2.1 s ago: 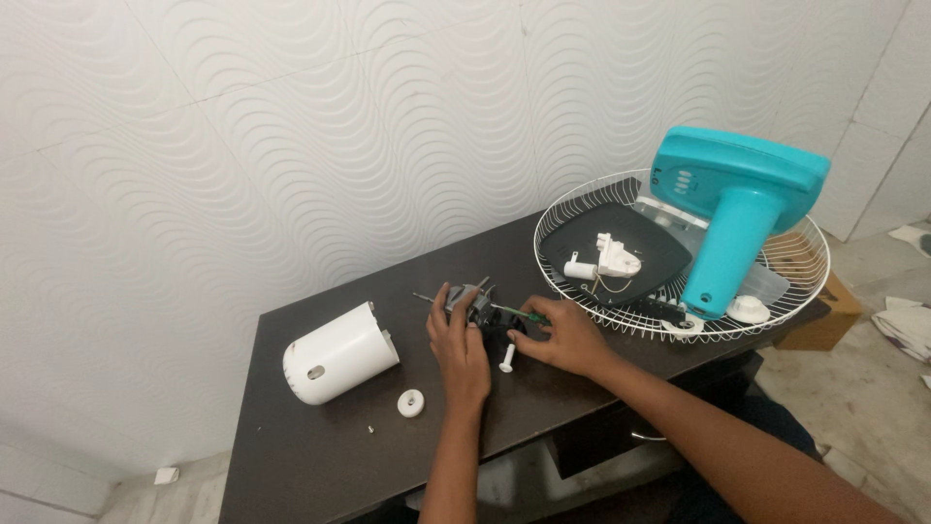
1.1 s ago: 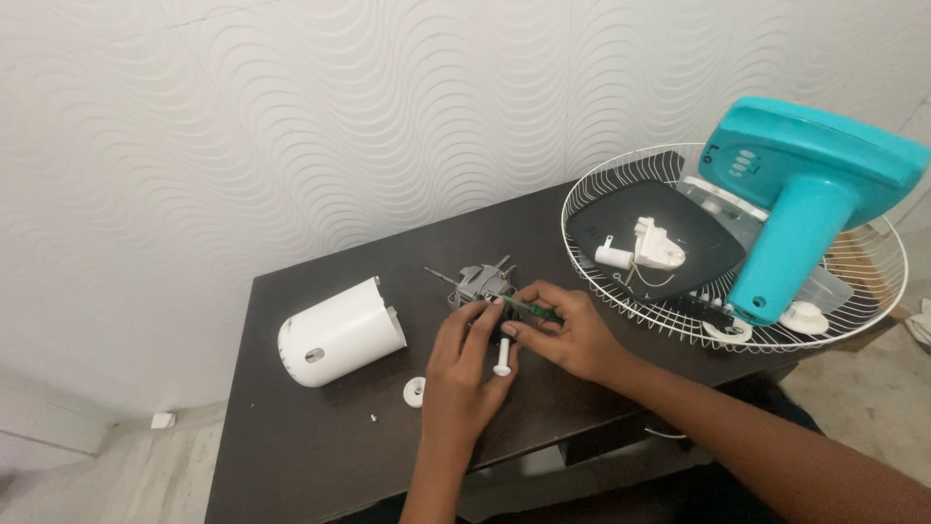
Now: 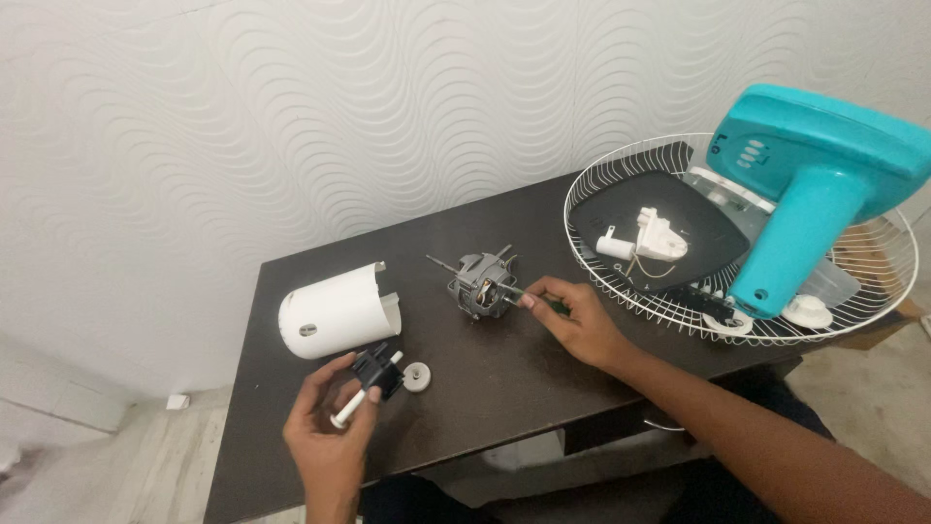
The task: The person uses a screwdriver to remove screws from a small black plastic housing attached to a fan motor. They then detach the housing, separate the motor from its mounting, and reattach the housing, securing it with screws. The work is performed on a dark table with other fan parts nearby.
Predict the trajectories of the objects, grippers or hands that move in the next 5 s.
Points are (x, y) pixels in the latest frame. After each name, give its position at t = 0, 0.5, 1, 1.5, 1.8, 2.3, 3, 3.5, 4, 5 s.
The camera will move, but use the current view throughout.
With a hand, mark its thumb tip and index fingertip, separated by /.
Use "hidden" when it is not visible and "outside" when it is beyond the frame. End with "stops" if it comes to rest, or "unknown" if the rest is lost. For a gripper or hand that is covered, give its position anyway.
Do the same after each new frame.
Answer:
black plastic housing with white knob: (377, 371) (419, 268) hidden hidden hidden (405, 293) stops
green-handled screwdriver: (541, 300) (551, 292) (556, 287) (555, 285) (557, 284) (552, 286) stops
left hand: (375, 391)/(351, 362) (431, 287)/(428, 242) (417, 287)/(447, 226) (414, 292)/(446, 232) (425, 294)/(444, 233) (493, 341)/(476, 293) (501, 355)/(477, 294) stops
right hand: (527, 304)/(523, 306) (536, 290)/(532, 299) (540, 284)/(535, 295) (541, 283)/(536, 294) (541, 282)/(536, 293) (536, 284)/(531, 294) stops

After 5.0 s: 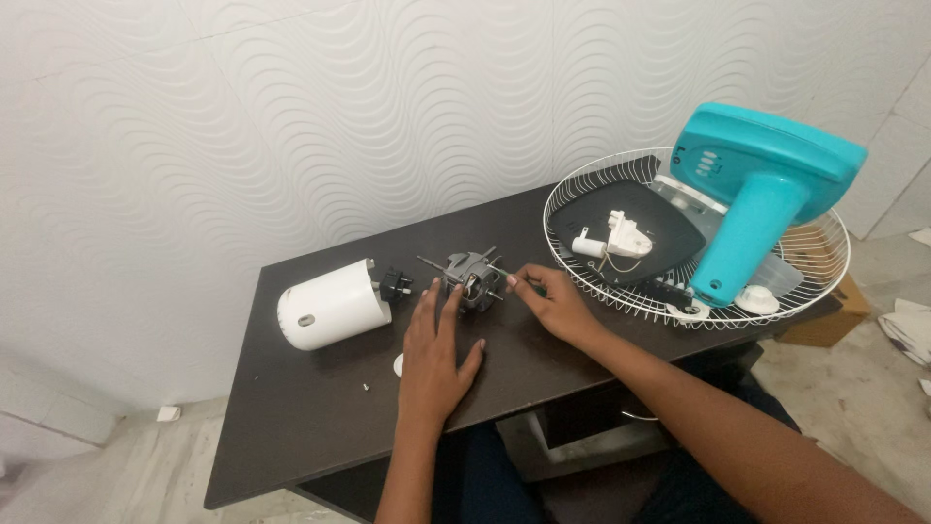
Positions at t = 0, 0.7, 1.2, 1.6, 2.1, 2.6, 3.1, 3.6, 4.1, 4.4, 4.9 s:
grey metal fan motor: (471, 279) (471, 279) (471, 279) (471, 279) (471, 279) (471, 279) (471, 279) (471, 279) (477, 284) (482, 293) (496, 280)
green-handled screwdriver: (528, 282) (527, 283) (528, 282) (532, 280) (534, 279) (534, 276) (528, 267) (506, 290) (499, 296) (526, 282) (543, 263)
left hand: (481, 344)/(457, 286) (481, 345)/(457, 283) (482, 347)/(466, 284) (483, 345)/(467, 282) (483, 341)/(468, 281) (481, 341)/(465, 283) (374, 350)/(372, 330) (436, 349)/(427, 323) (444, 355)/(433, 327) (445, 353)/(429, 324) (470, 330)/(456, 321)
right hand: (510, 279)/(508, 290) (510, 280)/(509, 290) (511, 278)/(511, 289) (516, 275)/(515, 288) (519, 275)/(517, 288) (519, 274)/(515, 285) (529, 271)/(517, 274) (482, 319)/(477, 246) (479, 317)/(477, 252) (500, 302)/(491, 267) (519, 269)/(507, 266)

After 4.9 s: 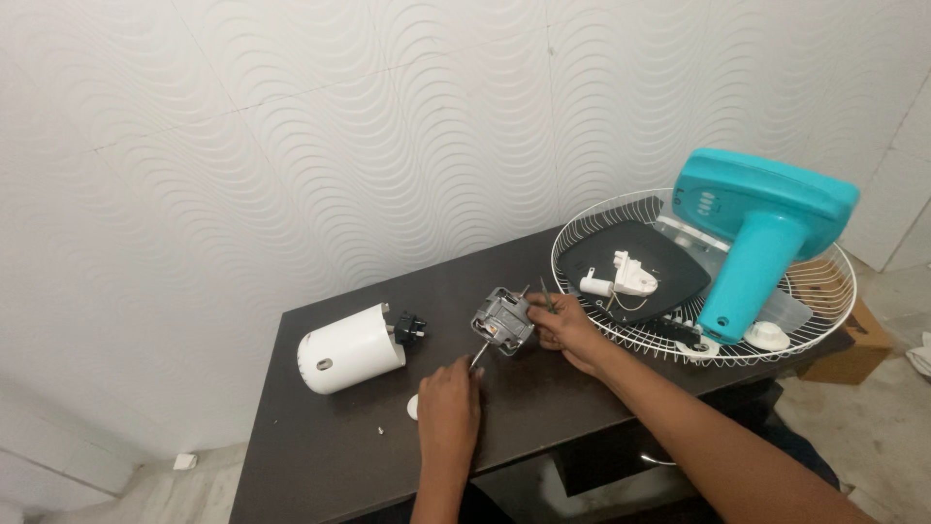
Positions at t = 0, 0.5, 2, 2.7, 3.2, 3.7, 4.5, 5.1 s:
grey metal fan motor: (503, 322) (498, 316) (483, 342) (483, 342) (483, 342) (483, 342) (494, 314) (499, 314)
green-handled screwdriver: (550, 303) (541, 299) (554, 327) (643, 326) (647, 363) (540, 351) (535, 330) (542, 329)
left hand: (480, 371)/(467, 362) (462, 331)/(459, 356) (480, 367)/(473, 353) (324, 386)/(352, 331) (356, 414)/(381, 362) (493, 418)/(484, 409) (522, 347)/(486, 289) (421, 336)/(415, 308)
right hand: (527, 310)/(515, 306) (527, 312)/(523, 324) (537, 319)/(529, 320) (630, 300)/(590, 260) (634, 337)/(596, 294) (551, 360)/(528, 343) (524, 334)/(525, 296) (527, 331)/(526, 298)

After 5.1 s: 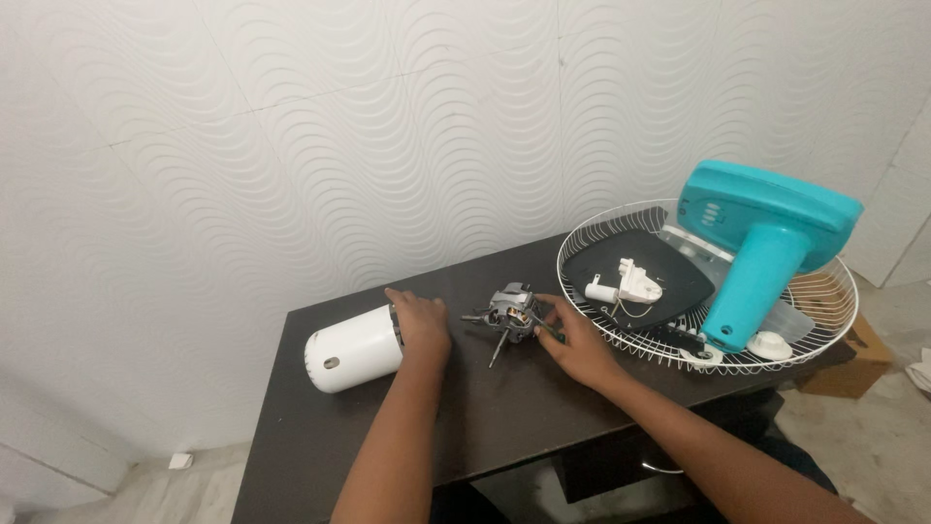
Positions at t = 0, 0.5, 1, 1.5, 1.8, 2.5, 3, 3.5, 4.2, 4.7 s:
black plastic housing with white knob: hidden hidden (485, 302) (522, 322) (535, 318) (534, 320) (539, 315) (538, 319) (552, 306) (560, 297)
green-handled screwdriver: (551, 330) (549, 333) (555, 329) (555, 357) (567, 352) (567, 354) (570, 345) (577, 338) (574, 328) (581, 323)
left hand: (430, 334)/(425, 307) (439, 322)/(443, 312) (487, 323)/(465, 292) (532, 336)/(512, 317) (531, 337)/(510, 315) (516, 340)/(505, 326) (516, 339)/(506, 324) (529, 346)/(519, 315) (533, 347)/(495, 283) (539, 338)/(500, 286)
right hand: (537, 331)/(537, 299) (536, 334)/(537, 300) (535, 329)/(533, 294) (530, 356)/(528, 314) (538, 347)/(541, 302) (534, 352)/(535, 304) (538, 336)/(539, 300) (546, 327)/(538, 320) (553, 324)/(555, 300) (562, 315)/(564, 292)

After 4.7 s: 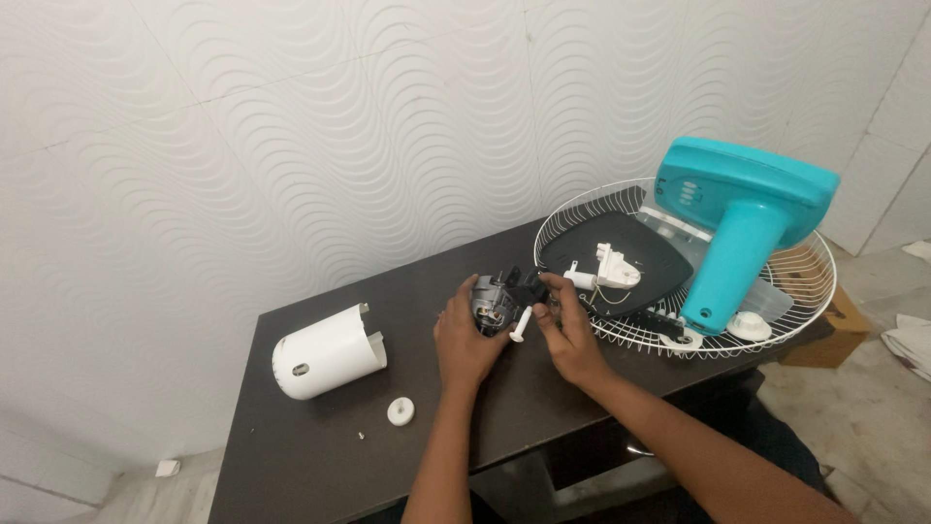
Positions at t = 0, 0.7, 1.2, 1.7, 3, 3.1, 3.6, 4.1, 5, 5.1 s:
grey metal fan motor: (492, 303) (446, 303) (430, 308) (459, 314) (484, 316) (484, 320) (494, 322) (492, 335) (465, 350) (464, 350)
black plastic housing with white knob: (527, 290) (524, 293) (519, 298) (523, 297) (526, 294) (531, 292) (528, 290) (514, 311) (491, 327) (492, 327)
green-handled screwdriver: (556, 311) (553, 307) (551, 310) (554, 309) (560, 322) (562, 319) (562, 323) (567, 308) (532, 322) (533, 324)
left hand: (515, 328)/(472, 277) (413, 305)/(454, 291) (396, 308)/(442, 292) (495, 320)/(438, 285) (506, 327)/(466, 304) (506, 329)/(469, 305) (510, 333)/(485, 304) (518, 344)/(481, 307) (506, 352)/(445, 326) (506, 351)/(445, 325)
right hand: (536, 305)/(538, 280) (537, 304)/(536, 282) (534, 305)/(528, 287) (538, 305)/(534, 286) (553, 296)/(530, 298) (555, 293)/(530, 303) (554, 295)/(535, 294) (533, 314)/(520, 294) (504, 340)/(487, 307) (512, 343)/(501, 309)

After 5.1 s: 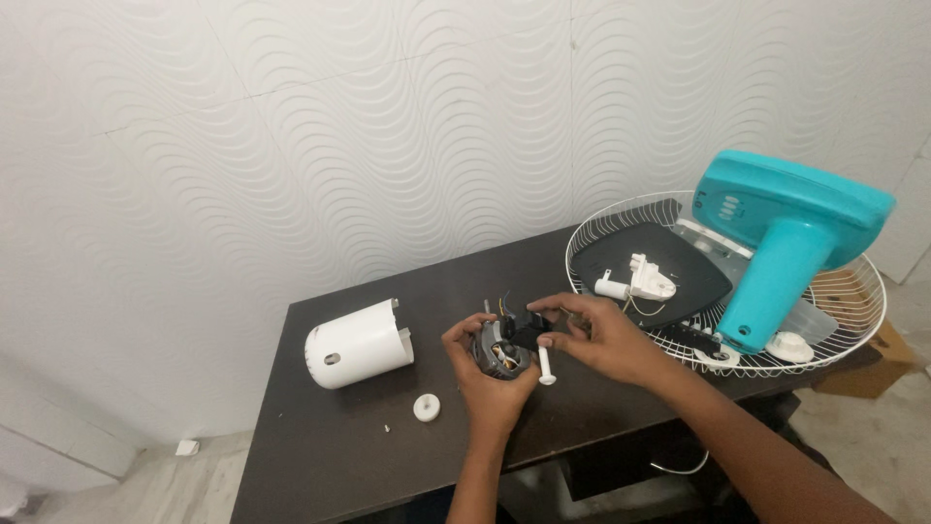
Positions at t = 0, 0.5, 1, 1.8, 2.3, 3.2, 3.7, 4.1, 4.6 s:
black plastic housing with white knob: (525, 329) (539, 335) stops
green-handled screwdriver: (567, 329) (576, 344) (577, 344) (577, 345) (575, 344) (580, 342) (583, 341) (573, 370) (585, 360)
small silver screw: (387, 428) (387, 428) (387, 428) (387, 428) hidden hidden hidden (533, 367) hidden
left hand: (539, 354)/(480, 323) (537, 359)/(503, 317) (528, 364)/(513, 313) (493, 376)/(483, 352) (390, 424)/(394, 418) (525, 363)/(521, 346) (532, 363)/(525, 345) (534, 359)/(523, 340) (542, 359)/(513, 316)
right hand: (545, 346)/(534, 312) (551, 348)/(544, 321) (553, 351)/(553, 332) (550, 345)/(550, 327) (549, 345)/(549, 326) (551, 349)/(555, 323) (555, 348)/(554, 311) (542, 374)/(539, 357) (560, 347)/(565, 337)

